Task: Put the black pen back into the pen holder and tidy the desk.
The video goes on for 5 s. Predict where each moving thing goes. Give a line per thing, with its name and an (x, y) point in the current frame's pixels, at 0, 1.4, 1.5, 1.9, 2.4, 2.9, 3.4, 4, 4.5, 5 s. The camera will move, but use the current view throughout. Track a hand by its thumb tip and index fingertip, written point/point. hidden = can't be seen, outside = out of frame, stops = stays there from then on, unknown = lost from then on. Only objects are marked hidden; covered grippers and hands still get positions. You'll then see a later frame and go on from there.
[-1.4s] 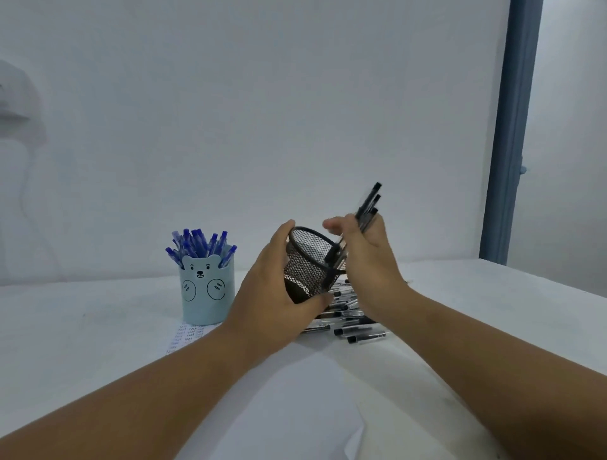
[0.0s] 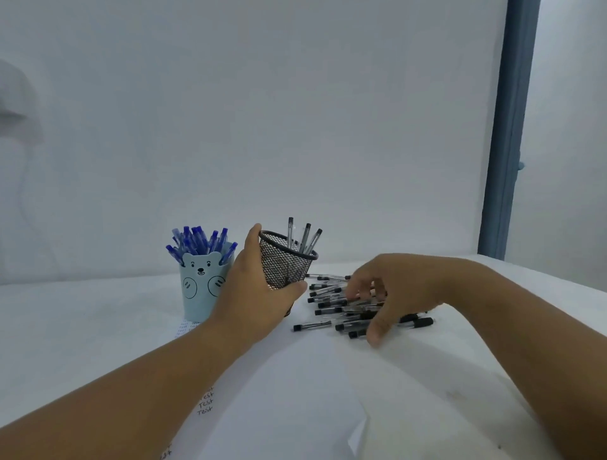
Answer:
black mesh pen holder: (283, 267) (278, 269) (277, 269) (310, 273) (309, 272) (308, 275) (307, 273) (304, 272) (282, 272) (277, 271)
bunch of black pens: hidden (366, 249) (368, 237) (386, 207) (353, 239) (336, 261) (329, 258) (334, 260) hidden hidden
black pen: hidden hidden hidden hidden (353, 255) (329, 356) (329, 356) (329, 356) (329, 356) (344, 302)
left hand: (304, 283)/(259, 222) (301, 277)/(255, 224) (301, 277)/(254, 224) (330, 301)/(300, 224) (335, 299)/(296, 226) (333, 299)/(293, 230) (330, 301)/(296, 229) (328, 299)/(296, 227) (306, 286)/(265, 226) (300, 281)/(258, 226)
right hand: (364, 341)/(349, 303) (372, 261)/(367, 267) (376, 250)/(366, 250) (370, 190)/(380, 186) (332, 243)/(362, 202) (333, 247)/(356, 234) (326, 226)/(334, 209) (343, 236)/(340, 222) (347, 277)/(344, 278) (357, 308)/(353, 298)

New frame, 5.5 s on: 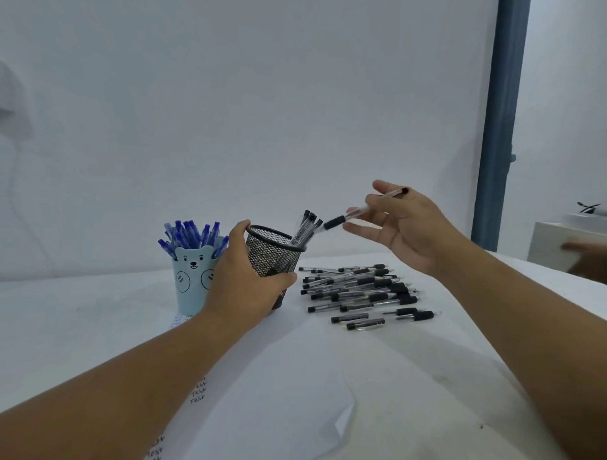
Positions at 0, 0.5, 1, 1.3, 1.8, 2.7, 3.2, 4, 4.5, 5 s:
black mesh pen holder: (270, 264) (271, 265) (273, 265) (280, 263) (301, 265) (303, 265) (304, 268) (297, 263) (277, 264) (278, 265)
bunch of black pens: (383, 319) (381, 319) (380, 293) (380, 210) (365, 215) (337, 246) (334, 253) (327, 251) hidden hidden
left hand: (296, 273)/(251, 219) (295, 276)/(254, 221) (297, 279)/(257, 221) (302, 285)/(268, 220) (323, 290)/(291, 218) (325, 292)/(293, 219) (323, 296)/(296, 221) (317, 291)/(287, 219) (300, 281)/(261, 223) (304, 283)/(262, 223)
right hand: (364, 203)/(366, 187) (359, 340)/(351, 316) (361, 301)/(369, 300) (366, 199)/(369, 183) (358, 193)/(381, 178) (342, 210)/(366, 194) (327, 220)/(339, 210) (336, 209)/(324, 212) (357, 309)/(352, 289) (360, 309)/(355, 294)

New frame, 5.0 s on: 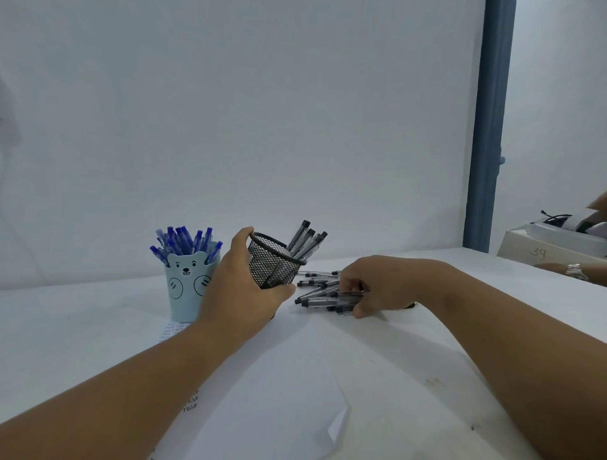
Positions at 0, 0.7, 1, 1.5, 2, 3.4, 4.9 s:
black mesh pen holder: (271, 269) (271, 269) (270, 269) (280, 271) (302, 272) (299, 273) (271, 268)
bunch of black pens: (349, 300) (354, 286) (354, 251) (403, 187) (348, 215) (321, 252) hidden
left hand: (297, 288)/(255, 228) (295, 287)/(254, 229) (295, 287)/(253, 228) (300, 292)/(267, 227) (327, 291)/(290, 224) (323, 298)/(288, 228) (294, 279)/(252, 226)
right hand: (354, 312)/(349, 298) (355, 298)/(363, 293) (354, 262)/(355, 264) (381, 182)/(390, 174) (329, 201)/(345, 194) (314, 227)/(321, 215) (336, 322)/(327, 273)

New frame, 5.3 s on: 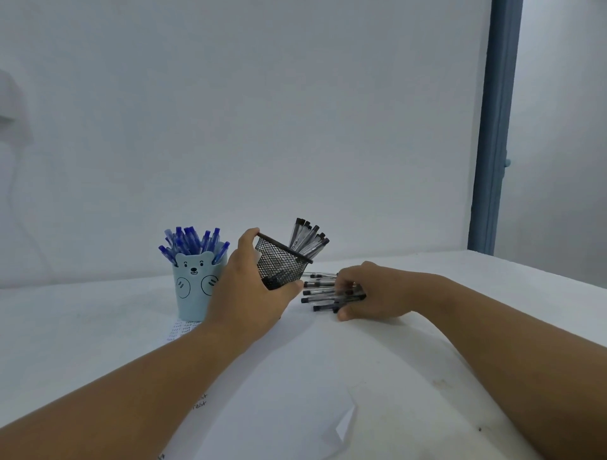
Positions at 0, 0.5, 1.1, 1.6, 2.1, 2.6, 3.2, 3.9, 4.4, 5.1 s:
black mesh pen holder: (278, 269) (276, 267) (272, 266) (271, 267) (292, 269) (313, 276) (308, 275) (304, 271) (308, 275) (293, 271)
bunch of black pens: (345, 297) (341, 284) (378, 227) (344, 266) (395, 211) (354, 231) (333, 252) (333, 253) (337, 257) hidden
left hand: (302, 281)/(260, 228) (300, 277)/(257, 226) (294, 269)/(249, 223) (294, 269)/(247, 222) (314, 288)/(281, 224) (335, 296)/(303, 229) (330, 295)/(297, 229) (325, 292)/(292, 229) (328, 301)/(300, 231) (317, 290)/(284, 233)
right hand: (334, 318)/(340, 300) (335, 295)/(347, 291) (365, 215)/(364, 210) (324, 241)/(333, 245) (389, 184)/(399, 182) (340, 209)/(346, 221) (327, 212)/(328, 218) (341, 226)/(327, 219) (320, 239)/(325, 234) (357, 211)/(346, 213)

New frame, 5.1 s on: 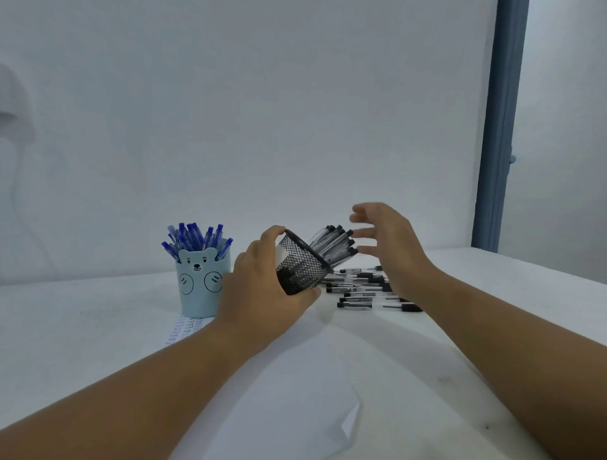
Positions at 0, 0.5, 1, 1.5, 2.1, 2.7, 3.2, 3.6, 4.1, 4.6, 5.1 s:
black mesh pen holder: (297, 267) (282, 272) (283, 274) (283, 273) (284, 273) (295, 268) (319, 269) (309, 268) (309, 269) (313, 269) (307, 270)
bunch of black pens: (375, 302) (363, 297) (367, 294) (381, 237) (369, 250) (396, 215) (350, 211) (343, 231) (325, 247) stops
left hand: (320, 287)/(288, 230) (305, 279)/(261, 229) (307, 282)/(267, 234) (307, 282)/(266, 234) (309, 283)/(270, 236) (317, 275)/(275, 223) (342, 281)/(301, 222) (334, 279)/(291, 224) (334, 279)/(292, 226) (335, 282)/(298, 224) (330, 284)/(293, 225)
right hand: (361, 207)/(350, 209) (344, 306)/(353, 297) (344, 306)/(367, 301) (370, 206)/(373, 205) (356, 231)/(354, 232) (393, 187)/(389, 197) (341, 183)/(343, 188) (335, 208)/(334, 225) (339, 210)/(331, 210) (333, 215)/(332, 213) (342, 204)/(330, 207)

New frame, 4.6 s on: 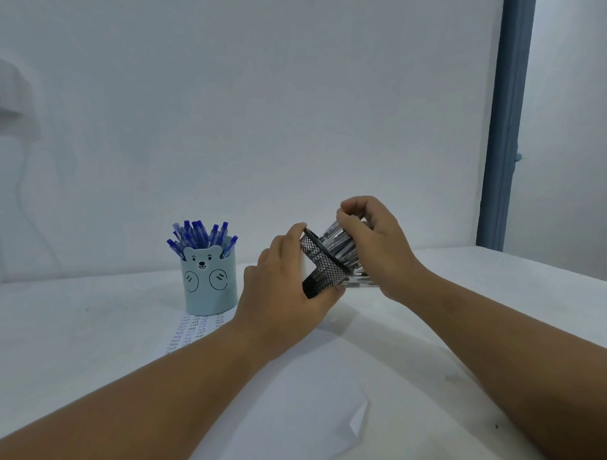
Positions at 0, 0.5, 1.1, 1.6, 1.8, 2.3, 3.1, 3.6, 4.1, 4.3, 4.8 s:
black mesh pen holder: (318, 267) (312, 268) (292, 270) (289, 272) stops
bunch of black pens: (360, 280) (360, 280) (360, 280) (347, 278) (347, 279) (349, 281) (350, 278) (402, 214) (383, 243) stops
left hand: (341, 280)/(303, 221) (335, 282)/(298, 222) (322, 269)/(276, 231) (317, 266)/(271, 232) (318, 265)/(271, 232) (317, 265)/(270, 231) (317, 263)/(267, 230) (311, 262)/(267, 231) stops
right hand: (338, 213)/(337, 210) (347, 201)/(335, 205) (345, 268)/(351, 235) (344, 280)/(342, 274) (344, 287)/(344, 277) (342, 291)/(340, 281) (344, 291)/(350, 285) (381, 210)/(389, 205) (356, 251)/(367, 244) (357, 236)/(368, 233) (353, 243)/(362, 239)

